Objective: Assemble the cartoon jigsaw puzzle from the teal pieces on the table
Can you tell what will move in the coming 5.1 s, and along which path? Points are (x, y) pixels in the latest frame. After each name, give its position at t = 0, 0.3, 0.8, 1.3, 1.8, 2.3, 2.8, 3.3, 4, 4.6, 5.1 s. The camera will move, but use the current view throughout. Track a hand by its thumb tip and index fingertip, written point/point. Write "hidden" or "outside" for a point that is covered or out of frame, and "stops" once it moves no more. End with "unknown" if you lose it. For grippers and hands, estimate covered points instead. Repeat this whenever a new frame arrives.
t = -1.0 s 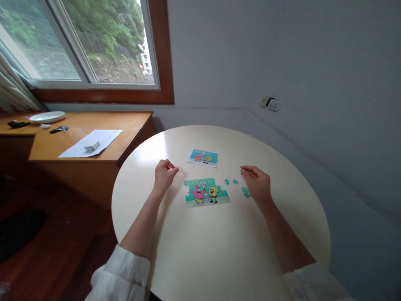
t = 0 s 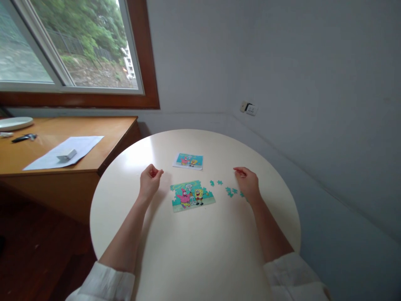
left hand: (163, 170)/(156, 175) (162, 171)/(157, 175) (161, 175)/(155, 178) (159, 166)/(145, 178) (147, 160)/(148, 177) (150, 159)/(150, 176) (154, 166)/(152, 176) stops
right hand: (237, 172)/(233, 169) (234, 173)/(230, 170) (231, 173)/(228, 171) (241, 165)/(252, 179) (234, 171)/(243, 179) (219, 183)/(219, 180) (220, 184)/(220, 182) (219, 176)/(219, 175) (219, 173)/(223, 174) (216, 175)/(217, 174) (213, 178)/(214, 176)

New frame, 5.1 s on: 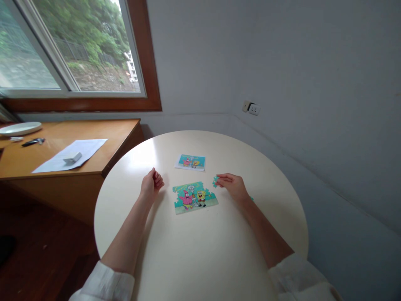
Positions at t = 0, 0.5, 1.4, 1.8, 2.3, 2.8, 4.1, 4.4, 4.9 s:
teal puzzle piece: (216, 179) (215, 179) (207, 187) stops
right hand: (216, 179)/(217, 177) (215, 178)/(219, 179) (207, 186)/(206, 186) (207, 186)/(206, 187) (208, 184)/(207, 186) (211, 186)/(204, 189) (215, 186)/(213, 184) stops

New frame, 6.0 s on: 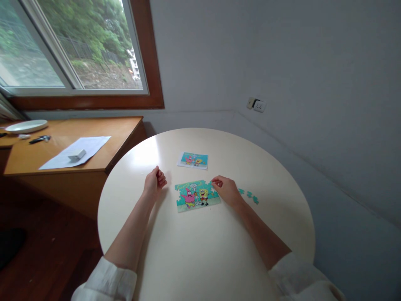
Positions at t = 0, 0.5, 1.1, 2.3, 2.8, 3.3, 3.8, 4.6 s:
teal puzzle piece: hidden hidden (234, 190) (229, 187) (229, 186) (220, 178) (220, 176) (212, 177)
right hand: (214, 184)/(211, 183) (220, 179)/(213, 179) (233, 181)/(228, 181) (229, 185)/(226, 185) (228, 188)/(227, 186) (221, 178)/(220, 176) (220, 178)/(219, 174) (214, 178)/(210, 173)

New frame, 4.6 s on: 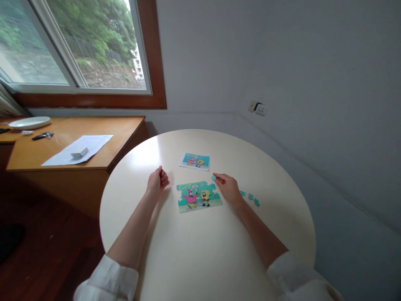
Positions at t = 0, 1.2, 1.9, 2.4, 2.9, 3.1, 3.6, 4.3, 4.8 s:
teal puzzle piece: (242, 193) (242, 193) (242, 193) (242, 193) (242, 193) (242, 193) (242, 193) (234, 181) (223, 181)
right hand: (215, 180)/(211, 174) (214, 181)/(208, 179) (218, 182)/(209, 182) (219, 182)/(210, 182) (236, 175)/(229, 172) (244, 180)/(241, 179) (244, 196)/(243, 194) (235, 184)/(232, 180) (222, 183)/(219, 178)

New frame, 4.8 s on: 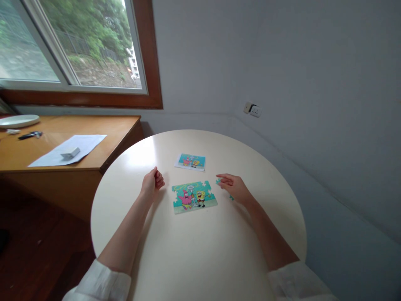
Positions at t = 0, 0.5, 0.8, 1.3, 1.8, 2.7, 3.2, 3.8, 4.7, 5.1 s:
teal puzzle piece: (218, 181) (213, 190) stops
right hand: (218, 184)/(215, 178) (211, 191)/(208, 187) (210, 193)/(208, 189) (211, 192)/(207, 191) (216, 185)/(210, 185) (223, 186)/(216, 187) (237, 194)/(235, 192) (235, 198)/(231, 195) (227, 195)/(223, 192) (228, 195)/(225, 194)

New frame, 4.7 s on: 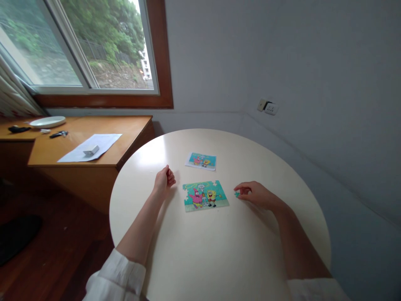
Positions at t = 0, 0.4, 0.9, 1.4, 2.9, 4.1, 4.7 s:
teal puzzle piece: (237, 194) (237, 195) (235, 195) (230, 189) (187, 183) (185, 189) (184, 190)
left hand: (170, 166)/(168, 175) (170, 165)/(168, 174) (170, 166)/(168, 174) (171, 165)/(168, 175) (186, 185)/(185, 183) (183, 193)/(182, 192) (182, 193)/(182, 192)
right hand: (239, 196)/(235, 193) (239, 196)/(236, 195) (237, 196)/(234, 195) (230, 190)/(231, 190) (211, 187)/(213, 186) (239, 171)/(239, 172) (259, 199)/(256, 195)

